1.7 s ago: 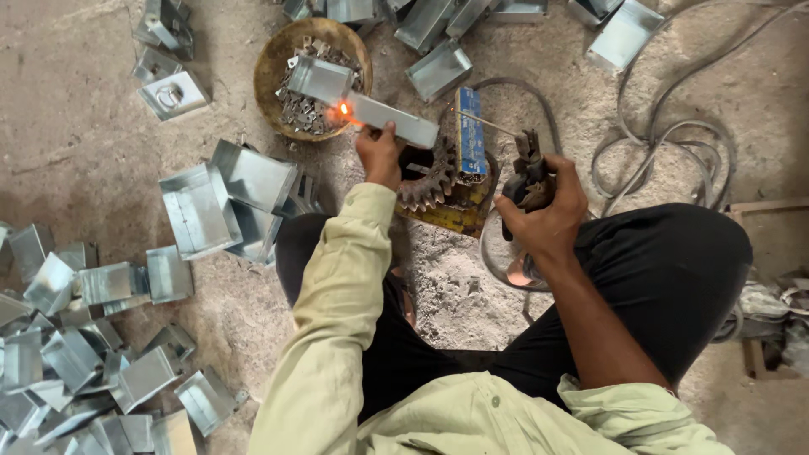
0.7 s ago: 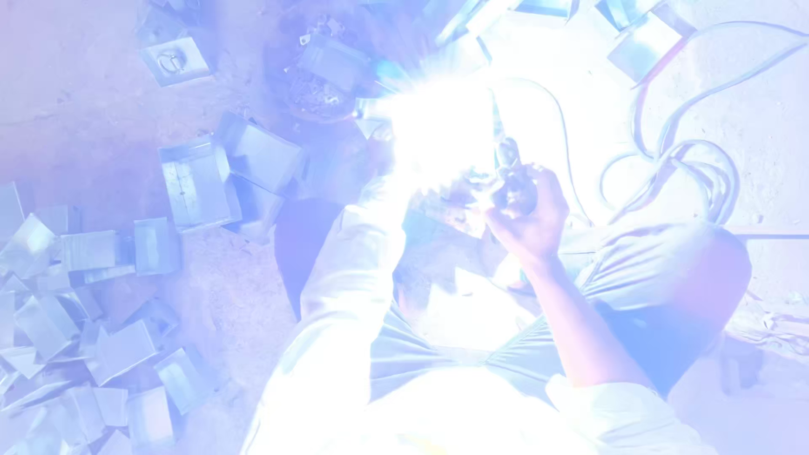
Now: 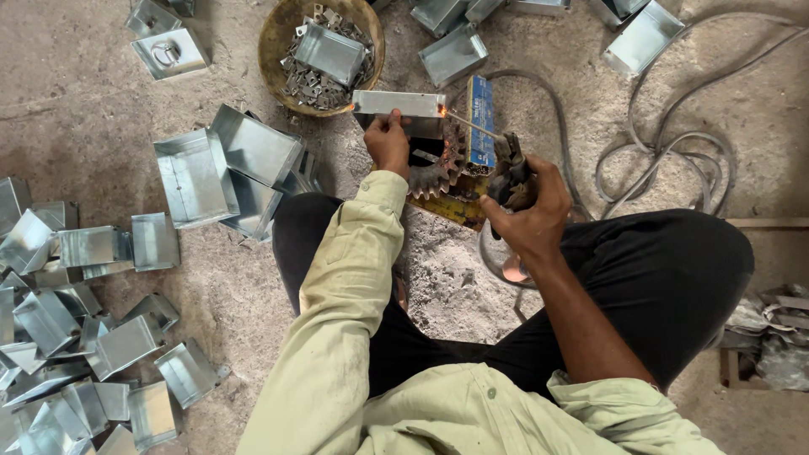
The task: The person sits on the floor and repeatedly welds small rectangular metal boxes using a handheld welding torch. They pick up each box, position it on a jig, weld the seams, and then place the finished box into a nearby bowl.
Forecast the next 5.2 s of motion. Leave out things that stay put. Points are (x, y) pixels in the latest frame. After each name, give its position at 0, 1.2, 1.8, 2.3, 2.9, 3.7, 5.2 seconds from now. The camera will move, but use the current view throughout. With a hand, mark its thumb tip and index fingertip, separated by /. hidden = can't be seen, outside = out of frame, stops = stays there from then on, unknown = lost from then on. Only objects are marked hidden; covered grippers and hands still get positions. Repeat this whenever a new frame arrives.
welding electrode holder with rod: (511, 177) (523, 170) (535, 174) (547, 172) (591, 179) (526, 176) (529, 169)
rectangular sheet-metal box: (399, 110) (394, 109) (385, 109) (41, 127) (101, 196) stops
rectangular sheet-metal box: (196, 178) (196, 178) (196, 178) (196, 178) (245, 93) (426, 128) (427, 122)
left hand: (396, 108)/(402, 118) (391, 107)/(393, 111) (399, 100)/(382, 95) (157, 96)/(95, 108) (229, 121)/(223, 102) (408, 111)/(415, 100) (389, 85)/(390, 78)
right hand: (488, 196)/(525, 162) (491, 187)/(534, 154) (500, 183)/(545, 160) (519, 187)/(565, 163) (588, 173)/(592, 155) (500, 199)/(545, 153) (505, 195)/(531, 155)

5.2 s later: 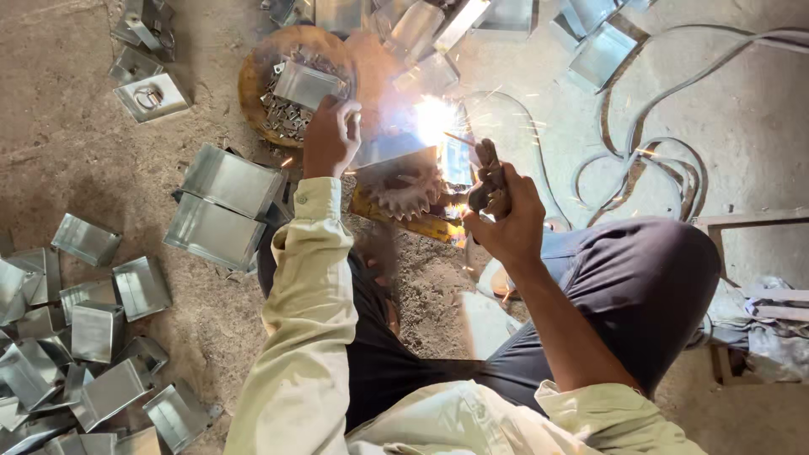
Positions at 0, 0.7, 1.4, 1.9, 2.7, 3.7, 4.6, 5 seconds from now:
welding electrode holder with rod: (490, 183) (507, 181) (487, 189) (483, 188) (489, 182) (495, 184) (486, 185) (487, 185)
rectangular sheet-metal box: (394, 147) (406, 153) (379, 133) (381, 132) (382, 132) (376, 140) (394, 158) (394, 158)
left hand: (355, 115)/(355, 109) (400, 164)/(394, 140) (375, 134)/(382, 138) (377, 137)/(385, 135) (377, 133)/(389, 139) (386, 151)/(388, 131) (372, 115)/(378, 100) (343, 114)/(348, 103)
right hand: (471, 210)/(490, 170) (481, 205)/(519, 159) (467, 215)/(501, 171) (463, 216)/(494, 168) (466, 210)/(489, 172) (472, 208)/(507, 163) (468, 211)/(499, 166) (465, 211)/(489, 170)

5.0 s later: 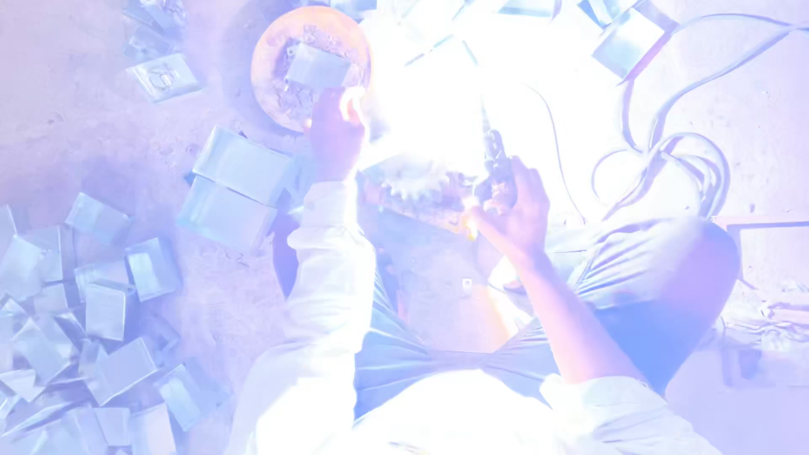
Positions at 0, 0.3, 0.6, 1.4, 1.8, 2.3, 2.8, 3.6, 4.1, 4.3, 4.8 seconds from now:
rectangular sheet-metal box: (403, 146) (403, 146) (403, 146) (403, 146) (403, 146) (403, 146) (392, 110) (394, 118) stops
left hand: (352, 99)/(358, 87) (349, 106)/(356, 92) (354, 107)/(357, 94) (351, 114)/(357, 92) (351, 109)/(358, 87) (375, 114)/(371, 95) (396, 107)/(389, 111) (389, 120)/(391, 125) stops
right hand: (474, 202)/(501, 161) (474, 201)/(505, 158) (473, 201)/(506, 156) (474, 201)/(506, 157) (475, 198)/(505, 156) (477, 196)/(517, 150) (481, 194)/(522, 151) (476, 205)/(511, 161) stops

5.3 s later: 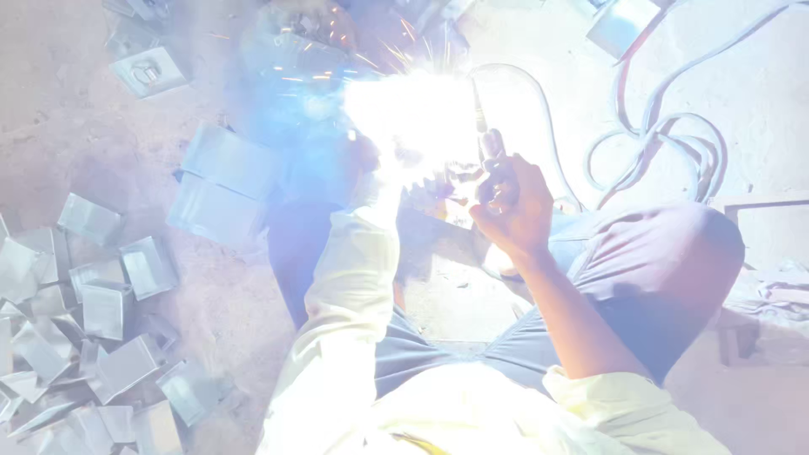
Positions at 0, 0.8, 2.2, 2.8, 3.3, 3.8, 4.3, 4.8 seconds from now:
welding electrode holder with rod: (496, 174) (532, 167) (506, 160) (509, 155) (503, 152) (499, 162) (496, 156) (493, 158)
rectangular sheet-metal box: (216, 212) (216, 212) (212, 198) (296, 62) (375, 121) (393, 127) (382, 125) (378, 126)
left hand: (365, 111)/(374, 116) (393, 112)/(399, 113) (181, 210)/(166, 215) (301, 86)/(294, 84) (383, 122)/(384, 109) (386, 130)/(386, 125) (391, 166)/(390, 128) (386, 174)/(390, 125)
right hand: (473, 200)/(508, 157) (500, 189)/(540, 148) (475, 181)/(510, 140) (477, 177)/(512, 136) (470, 173)/(509, 135) (468, 179)/(519, 137) (470, 178)/(521, 135) (464, 179)/(514, 138)

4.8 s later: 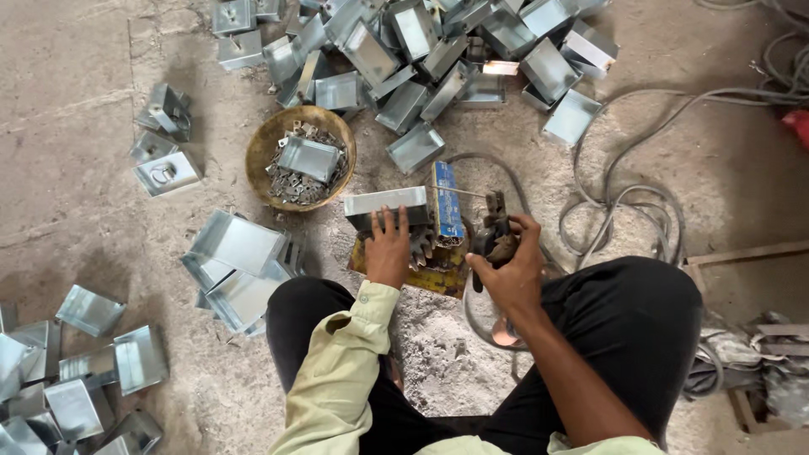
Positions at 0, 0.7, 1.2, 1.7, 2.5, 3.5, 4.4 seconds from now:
welding electrode holder with rod: (496, 235) (491, 237) (495, 230) (496, 229) (499, 224) (518, 226) (513, 229)
rectangular sheet-metal box: (386, 209) (388, 202) (391, 200) (392, 198) (396, 196) (403, 201) (402, 205)
left hand: (394, 251)/(398, 207) (397, 245)/(395, 221) (398, 256)/(397, 243) (397, 255)/(396, 246) (405, 259)/(401, 241) (390, 201)/(394, 181) (391, 201)/(401, 185)
right hand: (470, 255)/(512, 217) (471, 257)/(510, 218) (474, 253)/(508, 216) (476, 249)/(511, 212) (479, 247)/(512, 210) (491, 244)/(538, 208) (485, 247)/(526, 212)

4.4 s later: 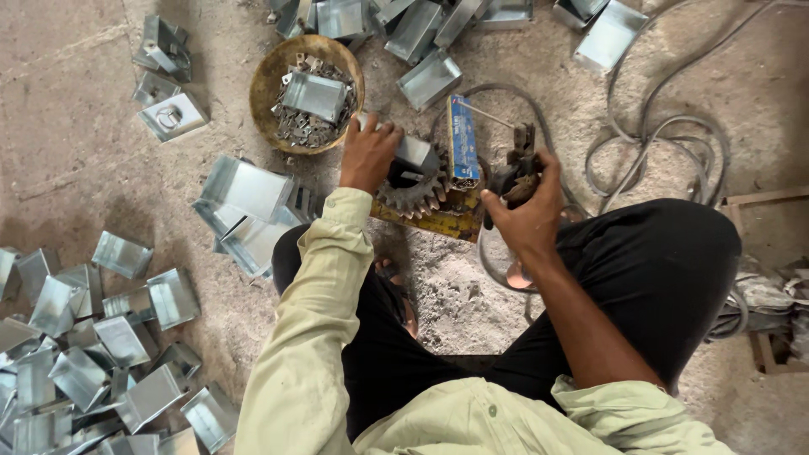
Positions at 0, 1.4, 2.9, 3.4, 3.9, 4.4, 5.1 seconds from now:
welding electrode holder with rod: (518, 172) (488, 188) (510, 176) (514, 175) (514, 174) (510, 173) (493, 179)
rectangular sheet-metal box: (398, 148) (397, 146) (410, 139) (408, 134) (404, 147) (392, 134) (391, 133)
left hand: (389, 144)/(399, 125) (345, 99)/(333, 72) (414, 161)/(397, 109) (406, 153)/(397, 132) (390, 156)/(382, 121) (394, 138)/(395, 136) (399, 163)/(391, 132)
right hand: (487, 192)/(534, 152) (471, 210)/(497, 161) (482, 198)/(518, 151) (487, 198)/(528, 149) (488, 197)/(527, 149) (483, 197)/(522, 148) (470, 201)/(507, 159)

